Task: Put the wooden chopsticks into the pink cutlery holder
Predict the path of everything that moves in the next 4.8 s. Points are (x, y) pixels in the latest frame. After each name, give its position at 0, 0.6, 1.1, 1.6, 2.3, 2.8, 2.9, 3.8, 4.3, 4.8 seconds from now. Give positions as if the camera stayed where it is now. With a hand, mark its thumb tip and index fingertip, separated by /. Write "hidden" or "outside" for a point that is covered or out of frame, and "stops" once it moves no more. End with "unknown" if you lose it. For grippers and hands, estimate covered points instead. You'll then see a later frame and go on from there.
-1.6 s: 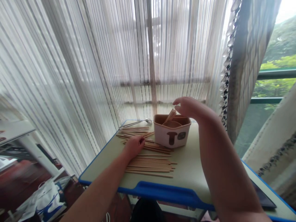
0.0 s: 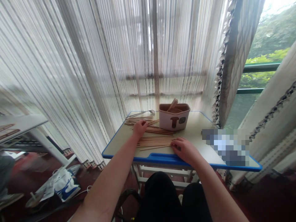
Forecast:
wooden chopstick: hidden (161, 141) (177, 113) (167, 93) (173, 96) (171, 104) (172, 104) hidden hidden hidden
right hand: (174, 146)/(171, 146) (175, 142)/(173, 144) (179, 127)/(179, 121) (164, 94)/(164, 96) (172, 95)/(172, 96) (173, 96)/(173, 96) (173, 97)/(173, 97) (163, 131)/(163, 132) (163, 136)/(163, 137) (166, 134)/(166, 135)

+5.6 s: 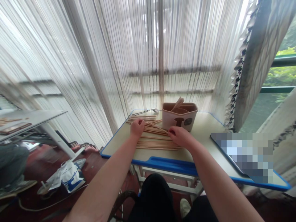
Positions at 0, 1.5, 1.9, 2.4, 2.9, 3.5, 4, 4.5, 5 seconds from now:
wooden chopstick: (163, 129) (175, 117) (186, 102) (180, 79) (177, 93) hidden hidden hidden hidden
right hand: (169, 132)/(169, 135) (174, 121)/(174, 121) (181, 111)/(180, 109) (178, 85)/(176, 87) (174, 95)/(174, 97) (177, 91)/(175, 89) (157, 123)/(155, 124) (161, 136)/(161, 138) (164, 135)/(165, 137)

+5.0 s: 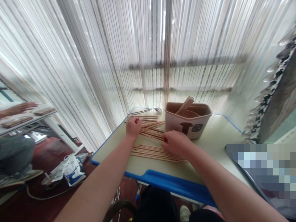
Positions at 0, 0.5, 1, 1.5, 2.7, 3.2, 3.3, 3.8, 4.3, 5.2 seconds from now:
wooden chopstick: (155, 138) (160, 130) (163, 130) (170, 123) (186, 82) (177, 104) (177, 105) (176, 109) (176, 110) hidden
left hand: (140, 119)/(141, 121) (140, 119)/(141, 121) (143, 121)/(143, 123) (148, 125)/(148, 127) (148, 121)/(148, 130) (146, 121)/(147, 129) (146, 121)/(147, 129) (146, 122)/(147, 129) (147, 121)/(147, 129) (144, 117)/(145, 126)
right hand: (165, 142)/(166, 144) (165, 134)/(164, 135) (164, 130)/(158, 128) (174, 117)/(169, 122) (183, 68)/(185, 80) (185, 90)/(186, 93) (186, 90)/(186, 93) (186, 98)/(183, 99) (183, 100)/(181, 101) (169, 104)/(167, 102)

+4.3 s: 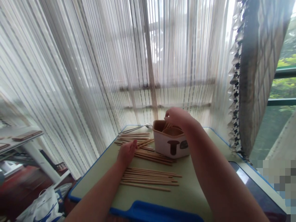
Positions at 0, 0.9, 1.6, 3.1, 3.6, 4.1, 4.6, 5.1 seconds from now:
wooden chopstick: hidden hidden hidden (143, 179) (151, 166) (158, 153) (180, 137) (162, 109)
left hand: (136, 141)/(137, 149) (134, 137)/(135, 145) (131, 139)/(134, 147) (123, 138)/(130, 146) (125, 137)/(131, 146) (126, 138)/(132, 147) (134, 141)/(136, 150) (137, 142)/(137, 151)
right hand: (168, 117)/(167, 118) (154, 124)/(153, 121) (155, 171)/(154, 167) (163, 190)/(162, 193) (163, 177)/(165, 180) (165, 166)/(164, 160) (167, 146)/(164, 147) (159, 116)/(157, 119)

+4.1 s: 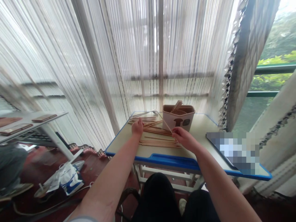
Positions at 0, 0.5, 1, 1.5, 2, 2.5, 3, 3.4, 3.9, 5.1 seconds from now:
wooden chopstick: (168, 126) (187, 112) (172, 95) (177, 97) (176, 107) hidden hidden hidden hidden hidden
wooden chopstick: hidden hidden hidden (161, 142) (161, 142) (161, 142) (161, 142) (156, 138) (165, 118) (178, 106)
left hand: (141, 118)/(144, 126) (148, 120)/(148, 128) (149, 121)/(149, 128) (149, 121)/(149, 128) (150, 121)/(149, 128) (151, 121)/(149, 128) (149, 120)/(149, 128) (148, 120)/(149, 128) unknown
right hand: (173, 134)/(172, 131) (177, 118)/(174, 120) (169, 101)/(168, 102) (175, 98)/(175, 98) (178, 101)/(178, 99) (166, 124)/(167, 125) (158, 138)/(158, 138) (159, 137)/(159, 138) (167, 121)/(166, 121) (176, 112)/(177, 103)

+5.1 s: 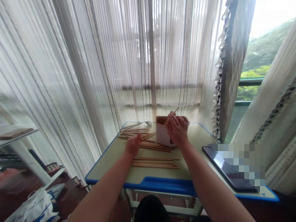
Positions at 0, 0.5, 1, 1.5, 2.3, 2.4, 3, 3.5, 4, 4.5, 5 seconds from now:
wooden chopstick: (171, 117) (166, 126) (149, 148) (151, 149) (159, 137) (165, 135) (181, 120) (171, 102) (167, 117) (164, 122) (165, 119)
left hand: (139, 135)/(142, 142) (138, 135)/(140, 143) (137, 134)/(140, 142) (135, 133)/(139, 142) (138, 129)/(141, 136) (145, 124)/(147, 132) (155, 133)/(151, 140) stops
right hand: (169, 125)/(170, 115) (165, 128)/(166, 119) (157, 159)/(154, 158) (159, 156)/(156, 157) (161, 138)/(161, 141) (164, 131)/(164, 132) (178, 120)/(177, 119) (171, 101)/(171, 102) (171, 109)/(170, 109) (161, 118)/(160, 119) (168, 110)/(165, 112)

